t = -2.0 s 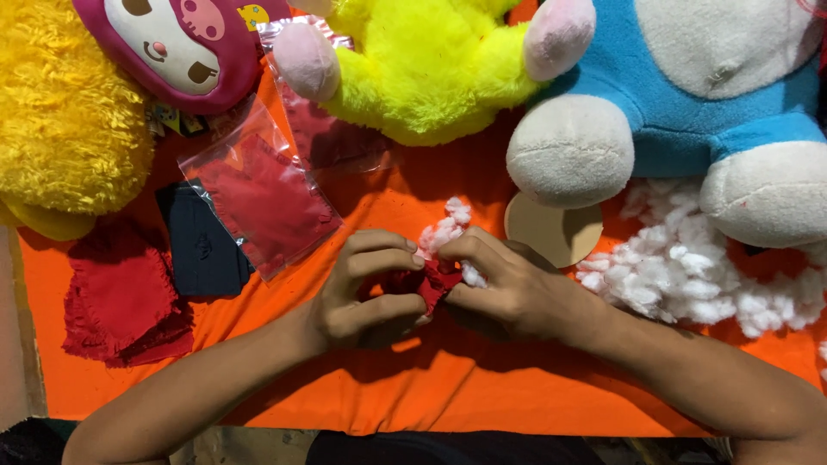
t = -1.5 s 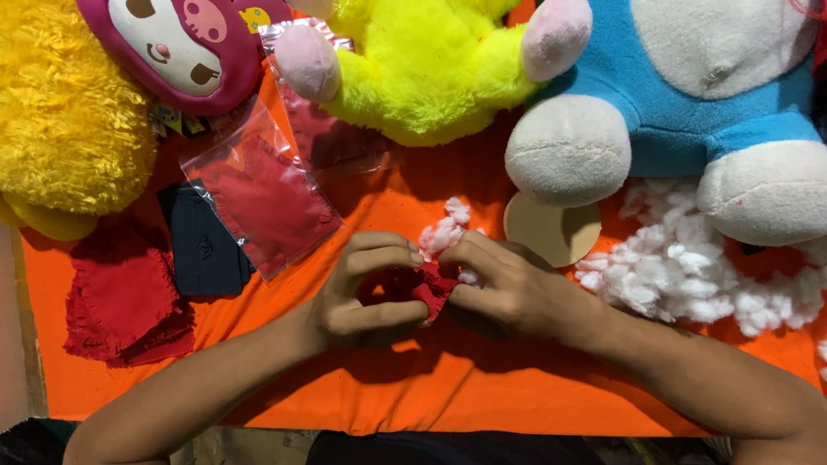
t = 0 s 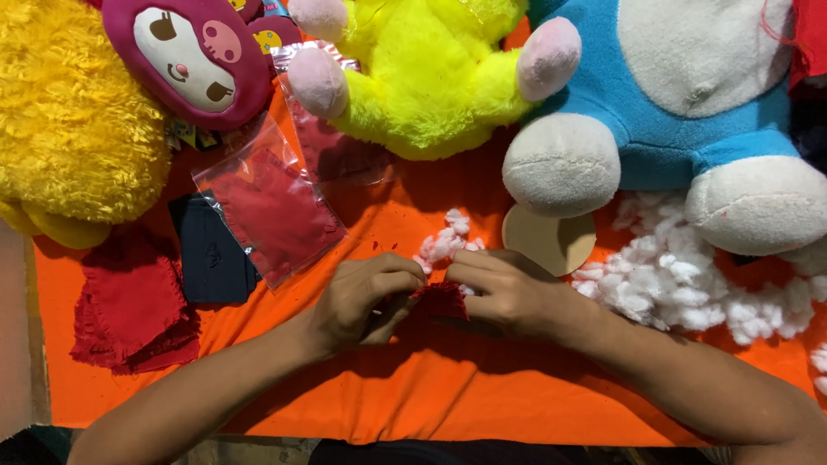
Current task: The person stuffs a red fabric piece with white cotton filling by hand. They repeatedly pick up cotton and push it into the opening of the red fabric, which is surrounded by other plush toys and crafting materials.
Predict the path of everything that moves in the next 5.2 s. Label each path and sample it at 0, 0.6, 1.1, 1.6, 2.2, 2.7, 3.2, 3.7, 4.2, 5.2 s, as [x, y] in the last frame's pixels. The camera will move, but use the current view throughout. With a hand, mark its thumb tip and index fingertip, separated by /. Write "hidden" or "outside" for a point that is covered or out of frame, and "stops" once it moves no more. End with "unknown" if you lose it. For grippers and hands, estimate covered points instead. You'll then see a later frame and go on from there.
right hand: [456, 304]/[460, 309] [459, 319]/[467, 317] [450, 296]/[464, 302] [455, 304]/[471, 310] [456, 296]/[472, 303] [457, 299]/[466, 300] [456, 304]/[448, 303] [451, 290]/[482, 309] [452, 306]/[461, 309] [456, 306]/[473, 311]

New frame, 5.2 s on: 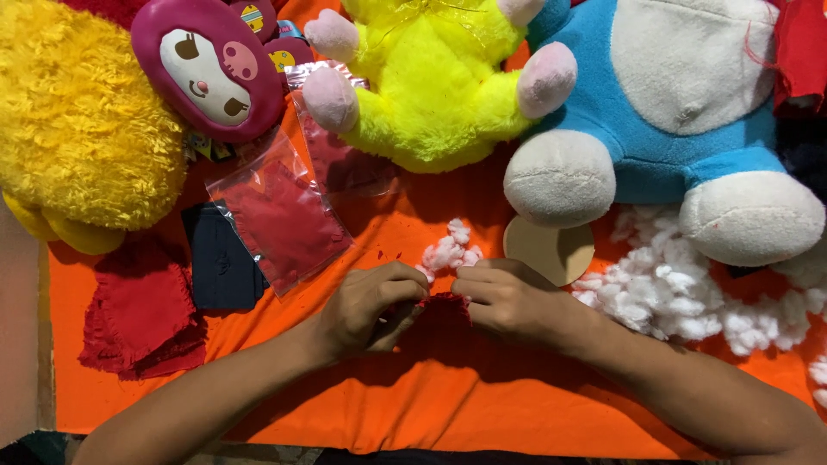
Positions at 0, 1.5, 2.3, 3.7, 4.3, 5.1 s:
red fabric pouch: [443, 310] [423, 293] [438, 297] [450, 312] stops
left hand: [421, 299]/[428, 296] [407, 280]/[406, 275] [419, 292]/[423, 286] [438, 313]/[430, 287] [434, 314]/[434, 287] [439, 319]/[434, 293]
right hand: [459, 313]/[476, 319] [457, 295]/[449, 297] [452, 295]/[437, 275] [451, 323]/[452, 306] [444, 328]/[437, 297] [445, 319]/[438, 299]

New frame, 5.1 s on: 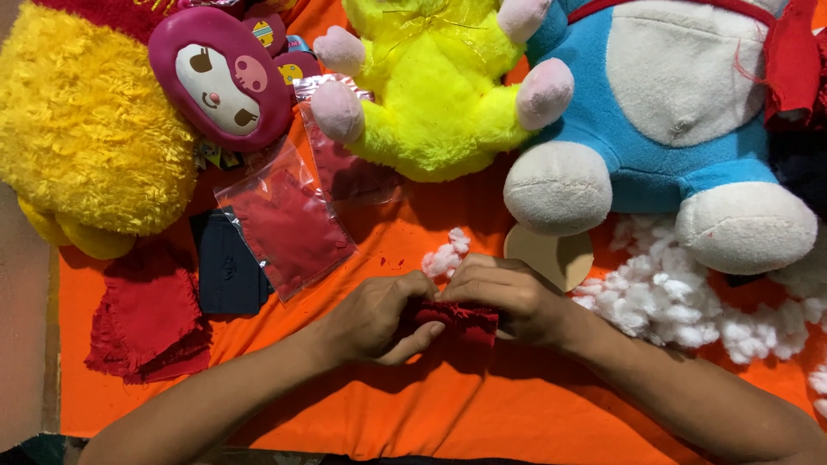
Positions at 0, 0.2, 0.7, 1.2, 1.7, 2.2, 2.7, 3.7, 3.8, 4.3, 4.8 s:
red fabric pouch: [455, 322] [458, 323] [457, 318] [458, 322] [461, 330] [403, 281] [423, 305] [428, 308] [432, 319] [430, 320] [425, 306]
small white cotton tuft: hidden hidden hidden hidden hidden hidden hidden [458, 257] [450, 272] [440, 280] [475, 272]
left hand: [440, 324]/[436, 299] [442, 326]/[437, 301] [443, 328]/[429, 302] [443, 333]/[433, 305] [431, 339]/[429, 320] [380, 293]/[367, 259] [438, 323]/[434, 290] [443, 320]/[447, 278] [442, 327]/[455, 289] [439, 328]/[452, 293] [439, 320]/[450, 278]
right hand: [447, 323]/[440, 304] [448, 324]/[445, 306] [458, 323]/[443, 298] [464, 334]/[443, 301] [454, 319]/[453, 303] [458, 293]/[451, 249] [455, 273]/[448, 250] [468, 269]/[457, 254] [461, 276]/[451, 263] [452, 286]/[442, 276] [495, 286]/[485, 270]

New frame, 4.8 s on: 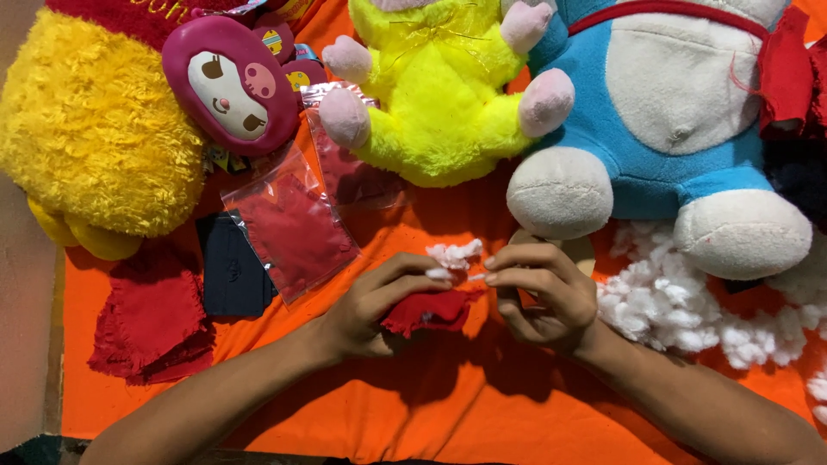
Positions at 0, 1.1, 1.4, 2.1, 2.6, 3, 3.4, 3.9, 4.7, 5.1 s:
small white cotton tuft: [476, 278] [456, 314] [454, 319] [452, 317] [461, 322] [460, 317] [454, 302] hidden hidden hidden
left hand: [441, 325]/[451, 284] [433, 292]/[438, 263] [438, 297]/[439, 268] [437, 300]/[440, 265] [443, 304]/[441, 262] [441, 313]/[431, 256] [446, 318]/[438, 262] [448, 315]/[440, 268] stops
right hand: [496, 292]/[486, 276] [478, 336]/[488, 329] [465, 326]/[475, 319] [463, 328]/[464, 318] [458, 331]/[454, 311] [456, 322]/[452, 304] [457, 306]/[451, 300] [457, 314]/[459, 298] [451, 320]/[455, 302] [441, 312]/[438, 302]

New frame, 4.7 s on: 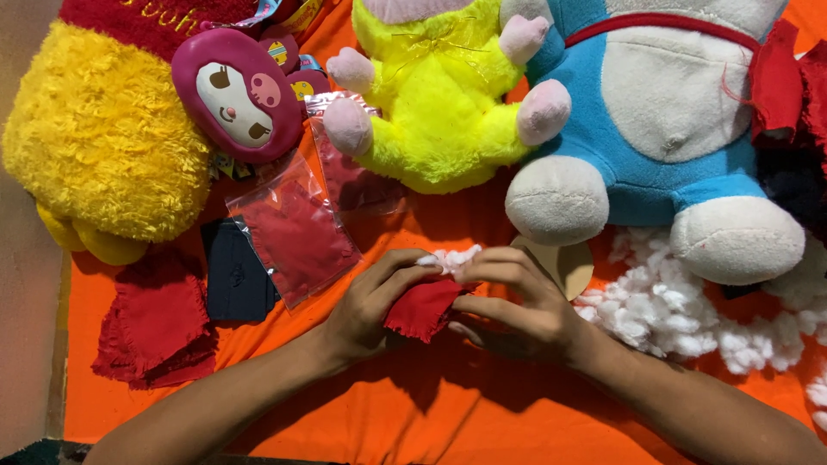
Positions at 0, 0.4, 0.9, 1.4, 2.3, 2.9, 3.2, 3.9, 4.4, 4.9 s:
red fabric pouch: [423, 307] [427, 316] [429, 316] [424, 315] [426, 316] [429, 319] stops
right hand: [451, 322]/[455, 305] [441, 315]/[439, 304] [453, 311]/[454, 315] [461, 319]/[456, 320] [464, 323]/[464, 327] [462, 329]/[467, 319] [462, 328]/[467, 319] [456, 316]/[461, 316] [457, 318]/[452, 318] [453, 342]/[450, 326]

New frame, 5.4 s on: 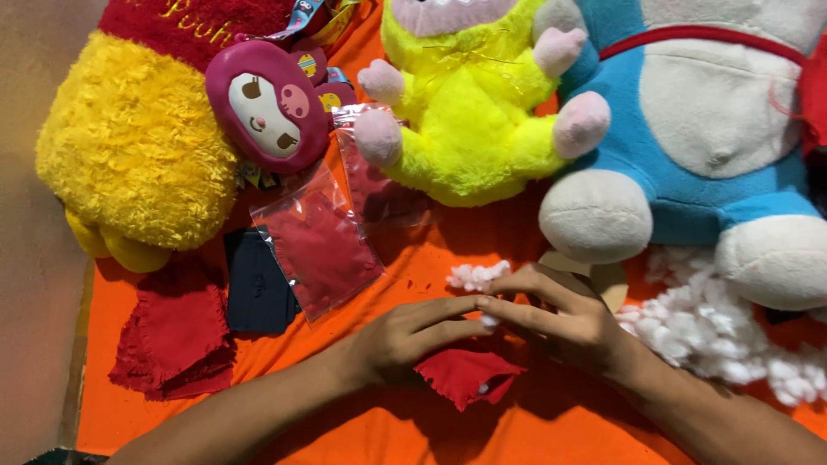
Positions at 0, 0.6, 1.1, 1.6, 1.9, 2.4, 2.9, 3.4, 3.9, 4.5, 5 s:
red fabric pouch: [465, 375] [450, 317] [454, 323] [463, 310] [464, 311] [460, 306] [462, 311] [457, 311] [455, 316] [460, 319] [454, 312]
left hand: [462, 376]/[491, 321] [463, 335]/[465, 285] [463, 330]/[466, 284] [469, 327]/[460, 282] [466, 321]/[457, 280] [466, 319]/[455, 275] [463, 331]/[453, 280] [456, 323]/[449, 283] [460, 336]/[456, 292] [465, 341]/[461, 291] [458, 329]/[451, 288]
right hand: [491, 310]/[471, 302] [509, 331]/[492, 302] [489, 337]/[480, 299] [518, 330]/[501, 294] [508, 339]/[502, 293] [507, 331]/[496, 287] [516, 352]/[536, 299] [507, 350]/[544, 308] [496, 348]/[501, 315] [469, 367]/[475, 329] [475, 348]/[476, 318]

